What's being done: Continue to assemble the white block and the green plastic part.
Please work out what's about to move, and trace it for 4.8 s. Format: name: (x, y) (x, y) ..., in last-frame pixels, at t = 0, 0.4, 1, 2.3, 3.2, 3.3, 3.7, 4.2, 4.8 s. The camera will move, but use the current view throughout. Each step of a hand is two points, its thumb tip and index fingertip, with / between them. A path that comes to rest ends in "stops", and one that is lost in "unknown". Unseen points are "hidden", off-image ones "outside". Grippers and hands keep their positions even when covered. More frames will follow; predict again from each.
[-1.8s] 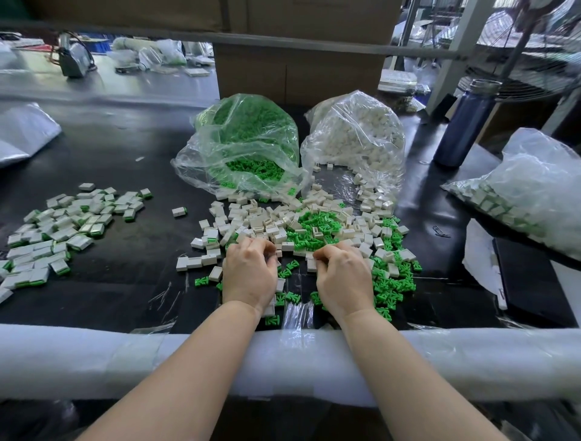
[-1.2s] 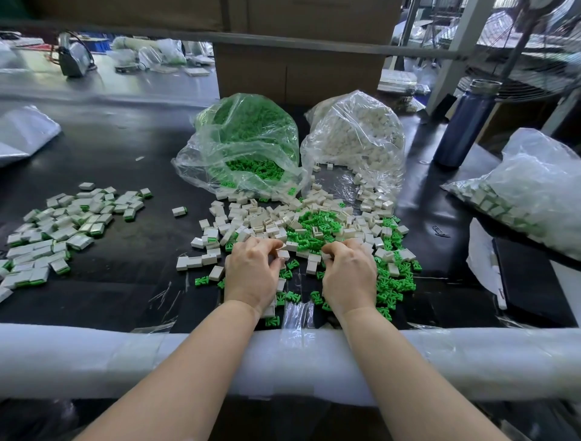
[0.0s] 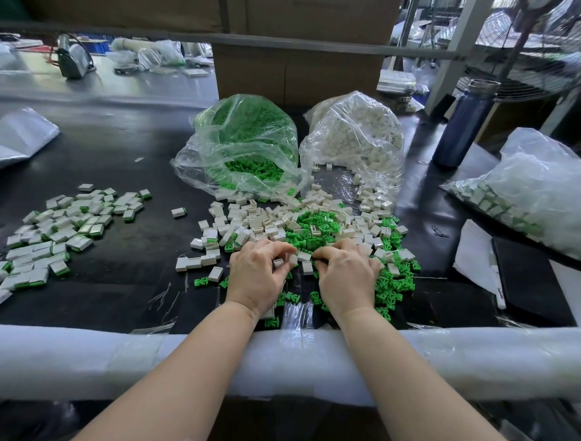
small white block: (291, 259) (289, 259) (288, 257) (293, 255) (297, 259) (296, 259) (298, 263) (298, 267) (297, 272)
left hand: (293, 257)/(296, 245) (292, 257)/(294, 246) (294, 257)/(296, 251) (292, 254)/(294, 248) (294, 254)/(300, 253) (294, 255)/(299, 254) (295, 258)/(301, 257) (297, 263)/(303, 264) (297, 264)/(304, 266)
right hand: (320, 254)/(311, 249) (318, 253)/(315, 252) (307, 252)/(310, 250) (307, 255)/(305, 251) (306, 256)/(305, 254) (305, 257)/(304, 255) (303, 260)/(304, 255) (301, 266)/(305, 261) (299, 270)/(303, 264)

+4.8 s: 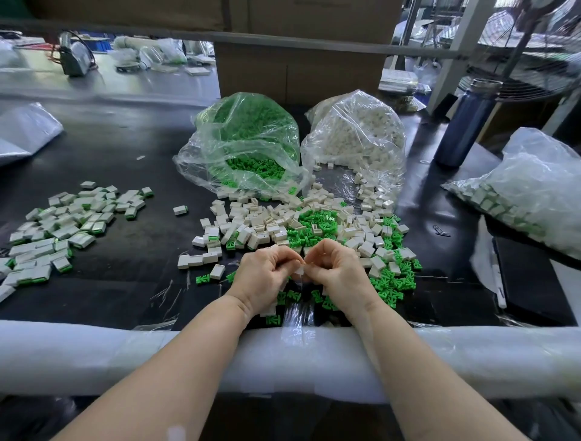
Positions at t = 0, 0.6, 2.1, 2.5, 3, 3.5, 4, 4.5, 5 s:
small white block: (299, 270) (300, 256) (302, 255) (299, 261) (300, 264) (302, 264) (296, 260) (295, 257) hidden
left hand: (299, 262)/(305, 264) (300, 253)/(301, 253) (299, 252)/(303, 257) (299, 257)/(302, 263) (299, 260)/(301, 267) (301, 260)/(302, 264) (303, 261)/(310, 256) (300, 257)/(306, 250) (304, 264)/(310, 254)
right hand: (300, 268)/(304, 262) (304, 253)/(304, 254) (307, 252)/(306, 255) (303, 254)/(304, 259) (304, 258)/(304, 264) (303, 258)/(303, 264) (300, 257)/(302, 258) (296, 252)/(303, 253) (296, 255)/(290, 256)

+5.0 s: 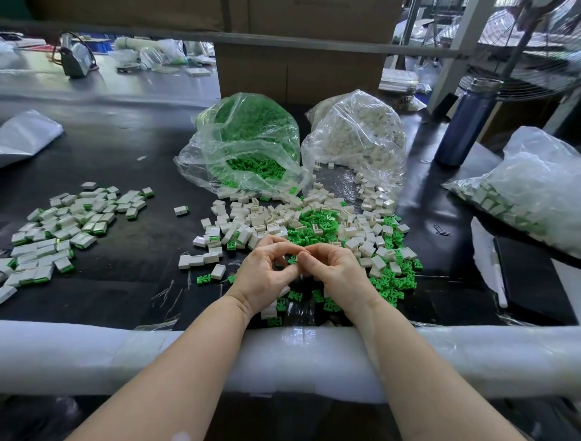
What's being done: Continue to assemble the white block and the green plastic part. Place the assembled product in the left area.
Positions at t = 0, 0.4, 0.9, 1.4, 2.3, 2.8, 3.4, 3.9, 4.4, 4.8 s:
small white block: hidden hidden hidden hidden hidden (304, 264) (302, 259) (262, 237) hidden hidden
left hand: (304, 264)/(310, 254) (304, 262)/(310, 254) (308, 268)/(314, 260) (309, 271)/(312, 266) (309, 272)/(311, 267) (307, 260)/(306, 257) (306, 260)/(308, 255) (265, 237)/(271, 222) (258, 244)/(244, 231) (268, 244)/(264, 234)
right hand: (297, 255)/(291, 256) (296, 255)/(291, 257) (295, 257)/(289, 258) (297, 260)/(291, 263) (298, 260)/(293, 265) (300, 248)/(295, 251) (305, 253)/(305, 256) (316, 246)/(319, 250) (311, 249)/(314, 254) (307, 254)/(305, 247)

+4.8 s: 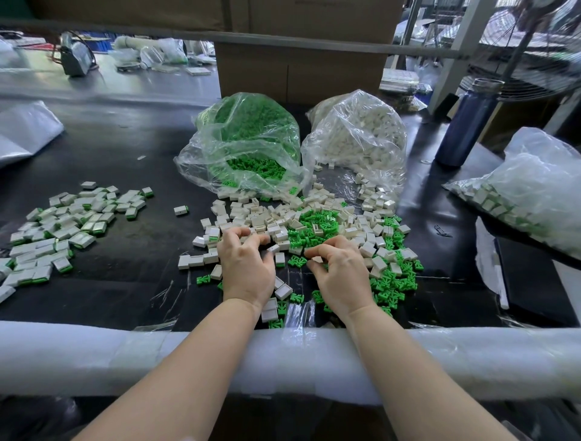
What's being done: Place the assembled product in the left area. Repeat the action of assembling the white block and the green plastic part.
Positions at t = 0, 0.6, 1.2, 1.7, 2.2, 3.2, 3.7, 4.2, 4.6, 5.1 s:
small white block: (273, 249) (267, 253) (265, 254) (274, 254) (290, 256) (292, 258) (301, 260) (298, 260) stops
left hand: (268, 244)/(264, 234) (270, 246)/(264, 237) (255, 247)/(258, 243) (271, 246)/(274, 237) (287, 247)/(296, 242) (292, 252)/(298, 247) (302, 256)/(306, 253) (297, 254)/(302, 255) (298, 258)/(305, 254) (296, 253)/(304, 250)
right hand: (307, 255)/(305, 247) (301, 260)/(302, 252) (301, 260)/(302, 254) (304, 260)/(306, 258) (307, 255)/(312, 253) (314, 252)/(312, 250) (308, 255)/(305, 254) (307, 257)/(306, 257) (308, 255)/(306, 256) (318, 250)/(315, 250)

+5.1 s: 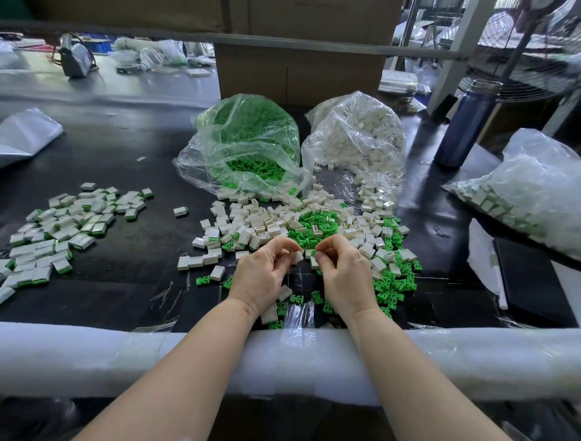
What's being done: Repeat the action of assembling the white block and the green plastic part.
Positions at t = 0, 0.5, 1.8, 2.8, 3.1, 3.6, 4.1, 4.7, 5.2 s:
small white block: (297, 257) (298, 262) (299, 275) (295, 269) (296, 268) (300, 256) (300, 266) stops
green plastic clip: (313, 254) (304, 259) hidden hidden hidden (306, 257) (304, 264) stops
left hand: (295, 254)/(304, 251) (297, 258)/(305, 256) (301, 270)/(310, 268) (294, 263)/(304, 261) (296, 262)/(305, 261) (299, 254)/(302, 255) (299, 262)/(302, 269) (307, 267)/(302, 259) (301, 265)/(303, 266)
right hand: (317, 251)/(314, 251) (305, 260)/(302, 260) (304, 274)/(310, 269) (300, 263)/(304, 274) (300, 261)/(304, 272) (306, 253)/(306, 256) (303, 258)/(305, 268) (305, 257)/(305, 257) (303, 260)/(305, 266)

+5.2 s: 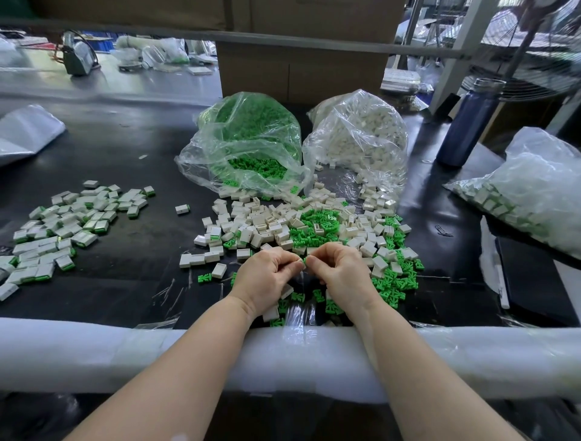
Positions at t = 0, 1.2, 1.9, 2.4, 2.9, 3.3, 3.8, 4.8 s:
left hand: (302, 263)/(305, 264) (303, 262)/(304, 262) (303, 266)/(306, 264) (306, 266)/(306, 263) (310, 263)/(306, 252) (304, 262)/(306, 252) (299, 262)/(301, 259) (307, 264)/(314, 255)
right hand: (304, 258)/(306, 264) (305, 261)/(305, 268) (305, 263)/(305, 269) (304, 266)/(304, 273) (307, 250)/(307, 259) (303, 258)/(304, 257) (299, 261)/(298, 258) (297, 256)/(294, 257)

